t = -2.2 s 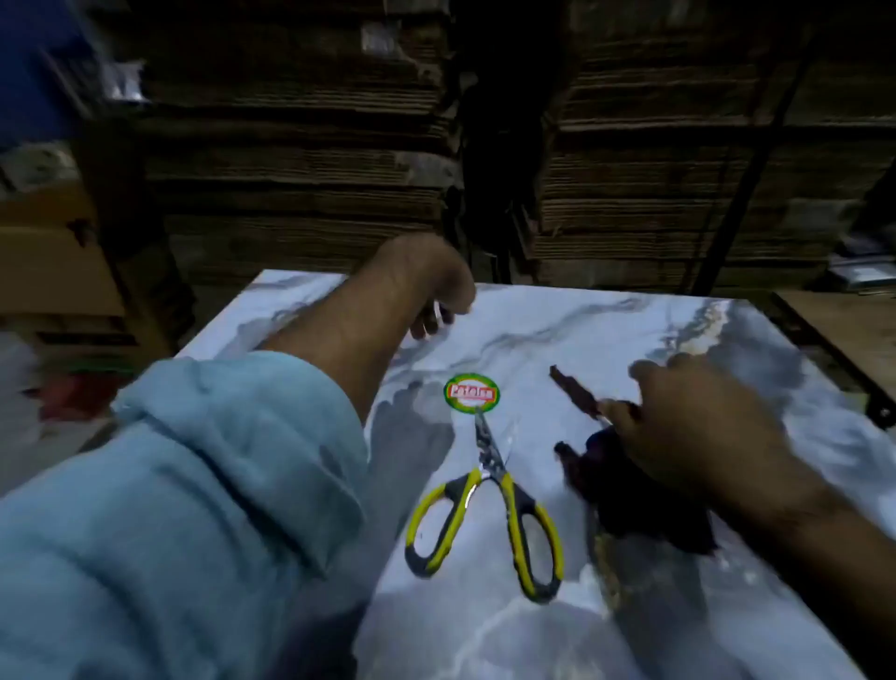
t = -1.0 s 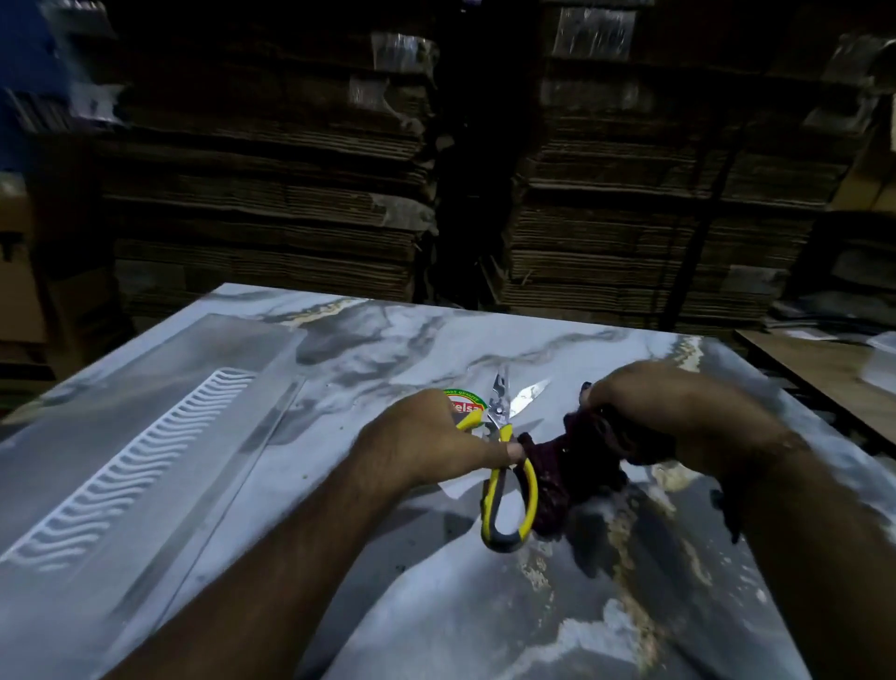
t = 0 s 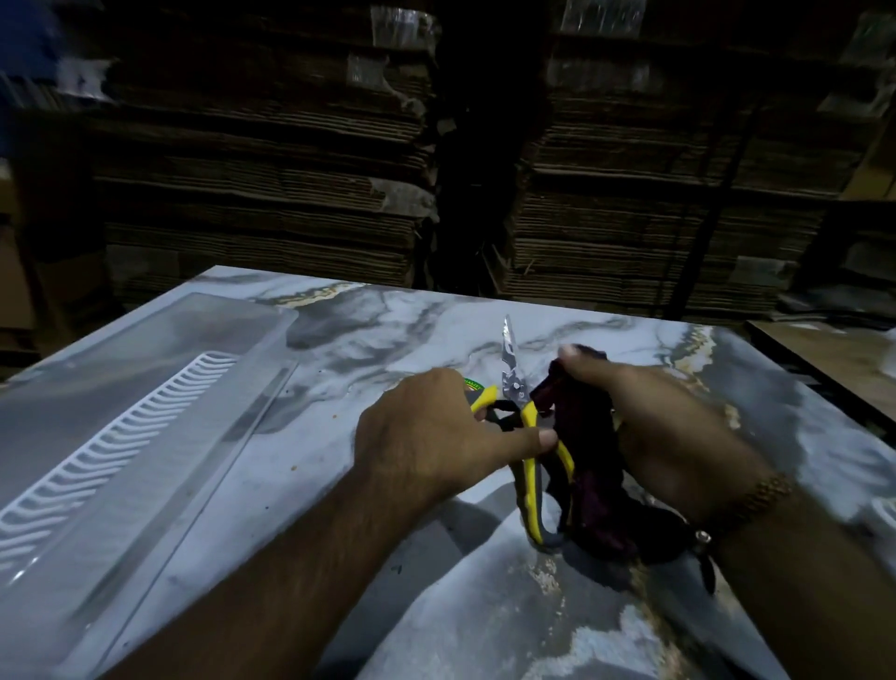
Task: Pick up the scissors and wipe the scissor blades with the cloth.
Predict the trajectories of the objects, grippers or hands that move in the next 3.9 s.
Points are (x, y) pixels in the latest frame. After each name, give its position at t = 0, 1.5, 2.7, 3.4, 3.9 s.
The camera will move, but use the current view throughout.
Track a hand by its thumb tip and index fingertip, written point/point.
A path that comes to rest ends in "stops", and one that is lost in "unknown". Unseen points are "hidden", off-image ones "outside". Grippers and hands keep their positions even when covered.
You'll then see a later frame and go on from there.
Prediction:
yellow and grey scissors: (521, 418) (553, 420) (545, 415) (544, 421) (555, 423)
dark maroon cloth: (588, 451) (586, 408) (610, 396) (579, 411) (597, 395)
left hand: (557, 428)/(467, 426) (595, 433)/(496, 433) (588, 425)/(480, 428) (586, 429)/(487, 434) (602, 441)/(495, 439)
right hand: (560, 348)/(548, 381) (579, 370)/(563, 372) (609, 351)/(587, 361) (572, 393)/(549, 396) (595, 360)/(590, 357)

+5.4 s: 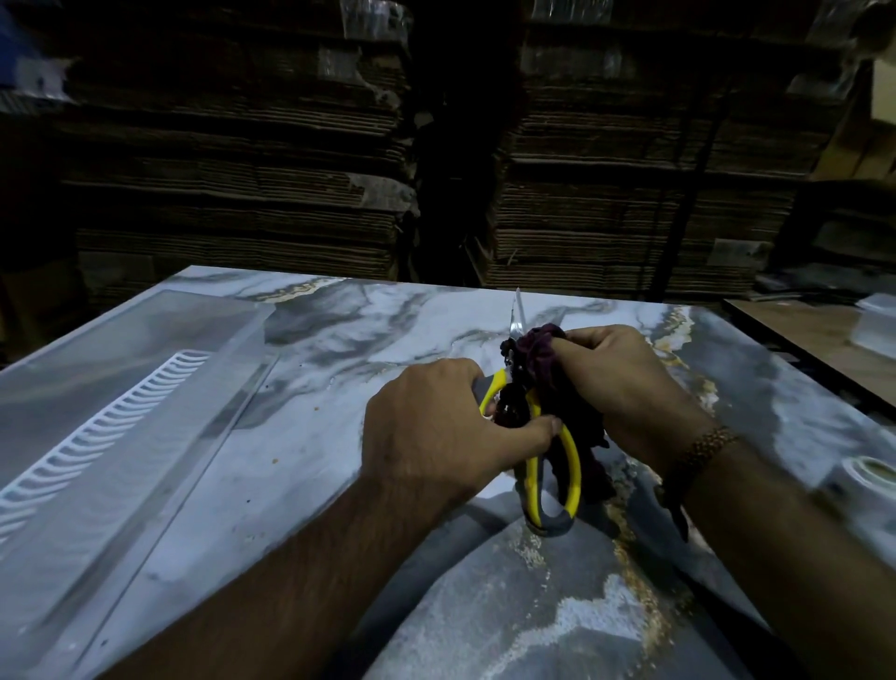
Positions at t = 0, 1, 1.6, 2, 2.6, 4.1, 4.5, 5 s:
yellow and grey scissors: (524, 400) (521, 393) (523, 396) (527, 396) (542, 400) (530, 397) (524, 398) (514, 392)
dark maroon cloth: (557, 393) (561, 389) (584, 381) (564, 386) (624, 370) (604, 355) (556, 381) (543, 369)
left hand: (559, 411)/(465, 418) (557, 405)/(462, 412) (565, 407)/(460, 415) (563, 408)/(464, 416) (581, 421)/(471, 421) (565, 412)/(466, 419) (558, 410)/(467, 422) (548, 405)/(456, 412)
right hand: (531, 341)/(526, 363) (537, 338)/(518, 349) (582, 339)/(555, 342) (554, 364)/(533, 365) (637, 333)/(620, 323) (595, 306)/(581, 265) (532, 349)/(521, 328) (511, 334)/(511, 323)

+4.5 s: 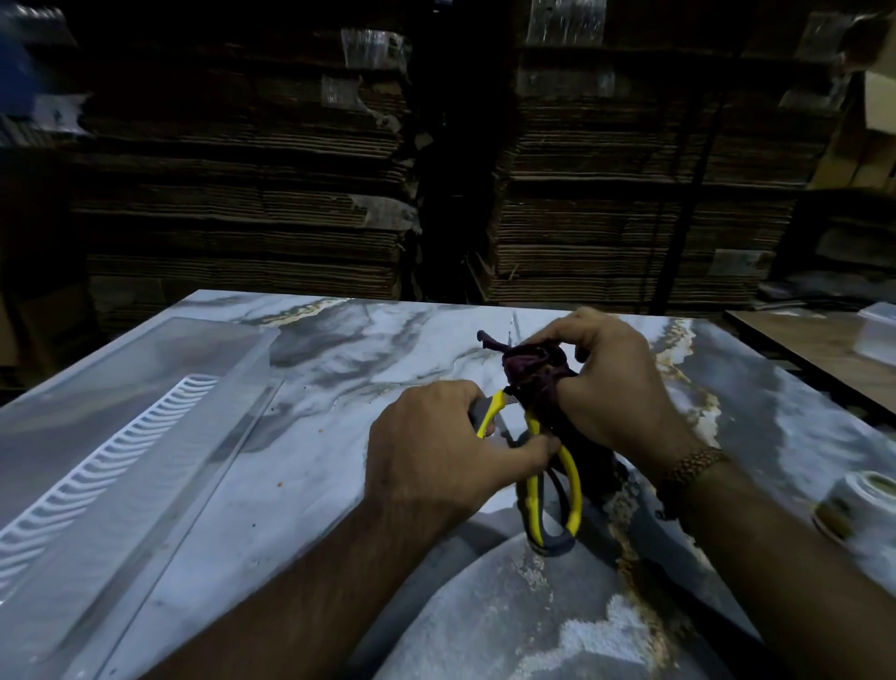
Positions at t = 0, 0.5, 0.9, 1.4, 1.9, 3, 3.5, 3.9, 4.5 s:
yellow and grey scissors: (524, 418) (513, 412) (517, 422) (523, 428) (510, 418) (524, 426) (526, 418) (507, 403) (494, 398)
dark maroon cloth: (556, 400) (543, 388) (537, 376) (589, 373) (548, 399) (544, 367) (601, 388) (587, 416) (568, 435)
left hand: (558, 429)/(468, 442) (548, 425)/(457, 432) (550, 433)/(470, 442) (557, 444)/(484, 445) (541, 433)/(458, 445) (560, 440)/(475, 447) (558, 434)/(482, 442) (541, 412)/(465, 424) (525, 412)/(466, 426)
right hand: (531, 368)/(520, 348) (510, 353)/(510, 343) (508, 343)/(510, 340) (561, 316)/(560, 310) (503, 360)/(507, 356) (517, 327)/(522, 325) (597, 332)/(616, 320) (575, 393)/(566, 397) (501, 391)/(529, 414)

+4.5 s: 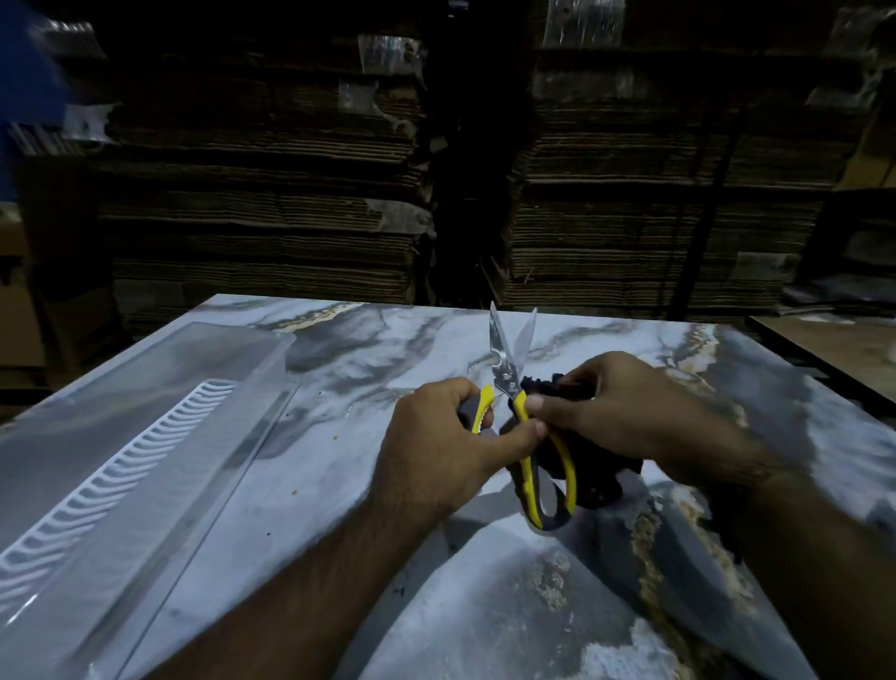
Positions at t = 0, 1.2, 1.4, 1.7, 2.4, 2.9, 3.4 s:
yellow and grey scissors: (511, 407) (514, 412) (513, 415) stops
dark maroon cloth: (588, 446) (516, 355) (504, 350) (504, 339) (518, 369) (569, 369) (521, 367)
left hand: (544, 422)/(482, 435) (542, 430)/(475, 444) (540, 434)/(476, 446) (551, 436)/(486, 453) (545, 437)/(477, 450) (555, 432)/(483, 443) (549, 430)/(484, 446)
right hand: (519, 400)/(547, 424) (521, 350)/(524, 327) (517, 348)/(517, 336) (519, 329)/(514, 311) (515, 349)/(510, 337) (542, 307)/(548, 300) (524, 339)/(525, 334)

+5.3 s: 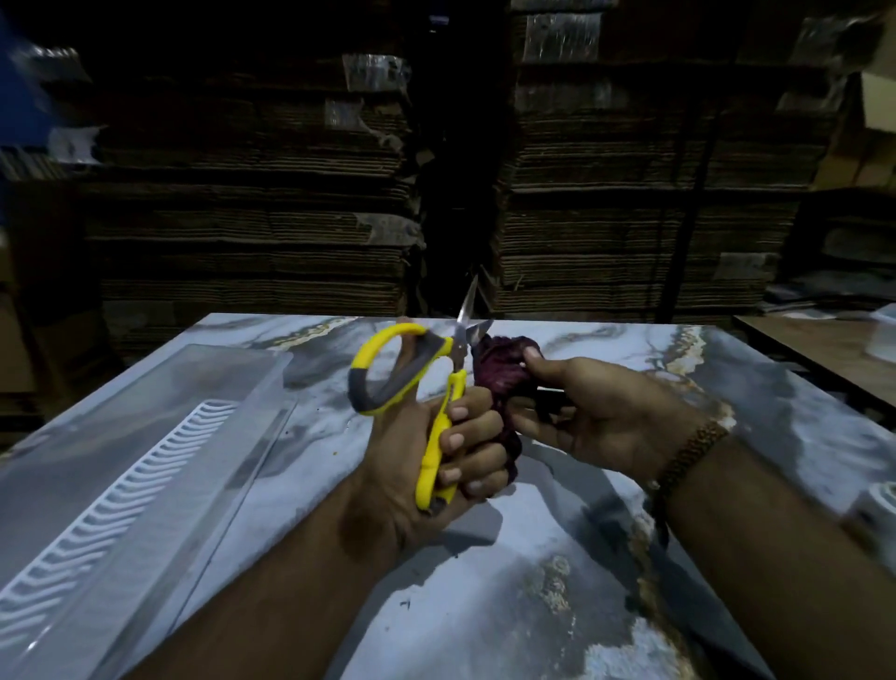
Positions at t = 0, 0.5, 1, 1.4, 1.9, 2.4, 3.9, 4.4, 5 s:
yellow and grey scissors: hidden hidden (505, 385) (512, 416) (515, 416) (513, 423) (514, 438) stops
dark maroon cloth: (504, 379) (500, 364) (560, 364) (542, 383) (538, 379) (545, 386) (550, 378) (532, 385) (545, 384)
right hand: (519, 355)/(503, 379) (482, 347)/(459, 359) (538, 337)/(524, 337) (526, 358)/(521, 367) (523, 360)/(513, 367) (533, 338)/(522, 362) (565, 358)/(569, 345) (543, 374)/(538, 360) (531, 365)/(544, 348)

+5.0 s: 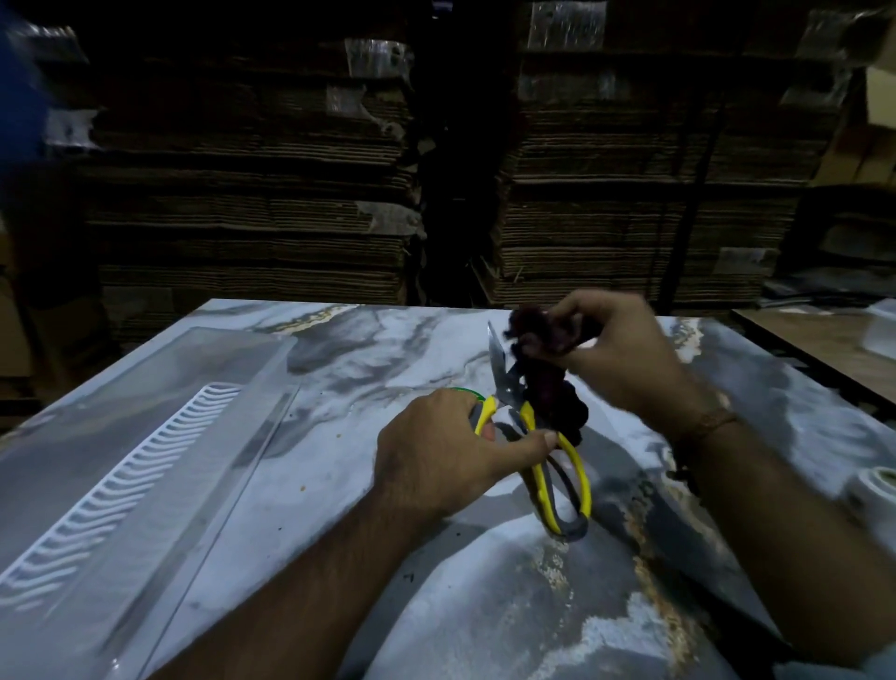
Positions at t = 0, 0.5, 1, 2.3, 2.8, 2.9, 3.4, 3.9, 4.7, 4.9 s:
yellow and grey scissors: (514, 419) (520, 428) (527, 436) (516, 427) (517, 430) (518, 430) (513, 419) (526, 427) (517, 415) (523, 415)
dark maroon cloth: (546, 370) (561, 359) (526, 360) (531, 382) (549, 377) (556, 376) (547, 374) (552, 365) (541, 371) (547, 368)
left hand: (552, 431)/(463, 444) (558, 436)/(466, 446) (564, 449)/(470, 455) (553, 438)/(463, 447) (557, 437)/(461, 452) (558, 438)/(460, 451) (556, 430)/(470, 447) (569, 440)/(476, 452) (558, 429)/(477, 450) (562, 427)/(478, 448)
right hand: (532, 352)/(546, 335) (575, 327)/(572, 314) (533, 347)/(520, 327) (516, 378)/(525, 368) (551, 361)/(556, 350) (561, 358)/(568, 351) (526, 350)/(523, 356) (545, 322)/(550, 343) (515, 344)/(510, 357) (525, 333)/(529, 345)

